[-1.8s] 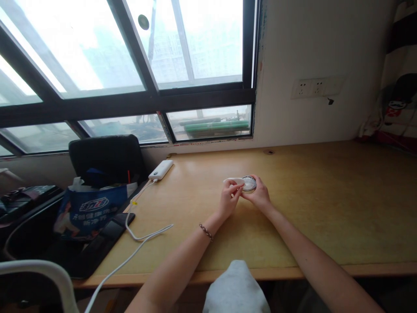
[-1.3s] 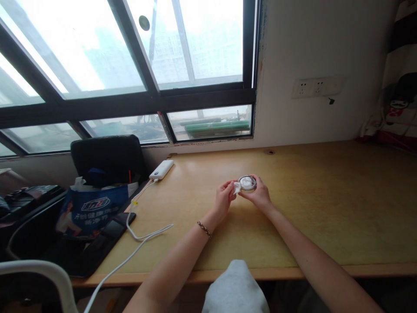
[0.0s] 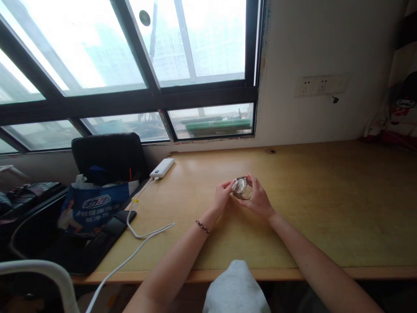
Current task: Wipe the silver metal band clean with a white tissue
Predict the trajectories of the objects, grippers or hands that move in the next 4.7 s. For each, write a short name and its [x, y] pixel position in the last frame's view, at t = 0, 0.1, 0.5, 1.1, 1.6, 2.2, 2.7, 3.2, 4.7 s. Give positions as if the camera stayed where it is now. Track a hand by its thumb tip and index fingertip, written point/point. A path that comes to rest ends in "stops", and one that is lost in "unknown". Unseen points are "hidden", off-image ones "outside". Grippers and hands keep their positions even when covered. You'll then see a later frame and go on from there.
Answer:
round silver metal band: [243, 188] [245, 186] [250, 181] [254, 183] [255, 192] [255, 190] [258, 187] [256, 188] [255, 189]
white tissue: [237, 185] [238, 185] [237, 179] [245, 180] [251, 190] [245, 185] stops
left hand: [236, 183]/[239, 185] [236, 183]/[240, 185] [239, 186]/[243, 182] [245, 192]/[250, 185] [251, 199]/[258, 189] [244, 189]/[249, 182] [247, 195]/[253, 187] [246, 195]/[252, 187] [247, 195]/[251, 191]
right hand: [239, 198]/[247, 175] [241, 194]/[249, 174] [247, 186]/[255, 172] [258, 179]/[252, 177] [257, 181]/[246, 184] [262, 180]/[248, 182] [267, 181]/[256, 180] [264, 181]/[254, 181] [261, 181]/[250, 182]

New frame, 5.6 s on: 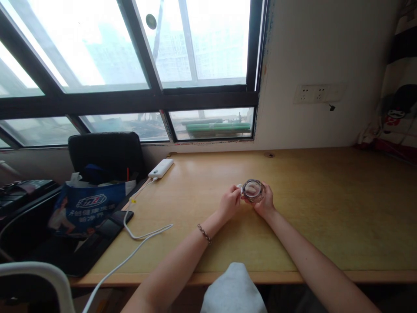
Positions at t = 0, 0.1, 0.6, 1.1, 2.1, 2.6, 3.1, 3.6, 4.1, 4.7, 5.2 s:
round silver metal band: [252, 190] [251, 190] [247, 190] [247, 188] [255, 181] [304, 167] [307, 169] stops
white tissue: [240, 189] [239, 190] [237, 190] [242, 193] [241, 192] [243, 194] [245, 193] [245, 194] [245, 193] [252, 199] [252, 194]
left hand: [241, 194]/[244, 197] [241, 194]/[244, 197] [240, 191]/[243, 189] [242, 190]/[247, 189] [238, 187]/[241, 188] [242, 190]/[244, 191] [242, 189]/[245, 190] [241, 189]/[245, 190] [239, 188]/[243, 188] [246, 194]/[248, 198] [244, 192]/[247, 192]
right hand: [261, 183]/[250, 183] [261, 182]/[251, 183] [241, 196]/[247, 180] [240, 196]/[247, 178] [251, 189]/[252, 186] [297, 172]/[300, 171] [302, 174]/[303, 172] [302, 174]/[303, 170] [256, 187]/[256, 178] [253, 190]/[251, 193] [259, 186]/[255, 186]

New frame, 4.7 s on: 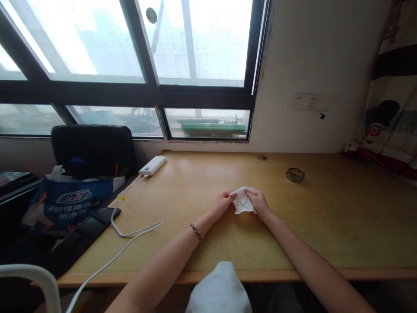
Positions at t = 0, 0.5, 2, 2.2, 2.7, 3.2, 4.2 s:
left hand: [238, 195]/[240, 199] [236, 193]/[239, 193] [232, 194]/[234, 191] [231, 195]/[232, 193] [230, 193]/[233, 191] [230, 193]/[232, 191] [243, 202]/[248, 211]
right hand: [245, 191]/[243, 194] [251, 187]/[247, 187] [254, 192]/[252, 190] [255, 193]/[254, 193] [256, 193]/[251, 192] [256, 192]/[252, 194] [252, 189]/[252, 189]

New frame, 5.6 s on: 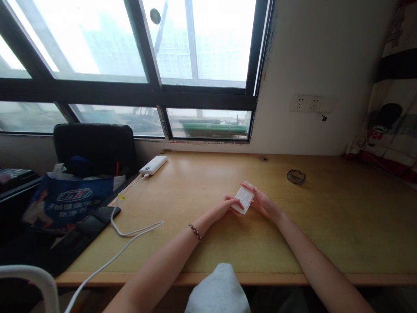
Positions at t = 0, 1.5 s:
right hand: [254, 188]/[244, 185] [243, 205]/[237, 200]

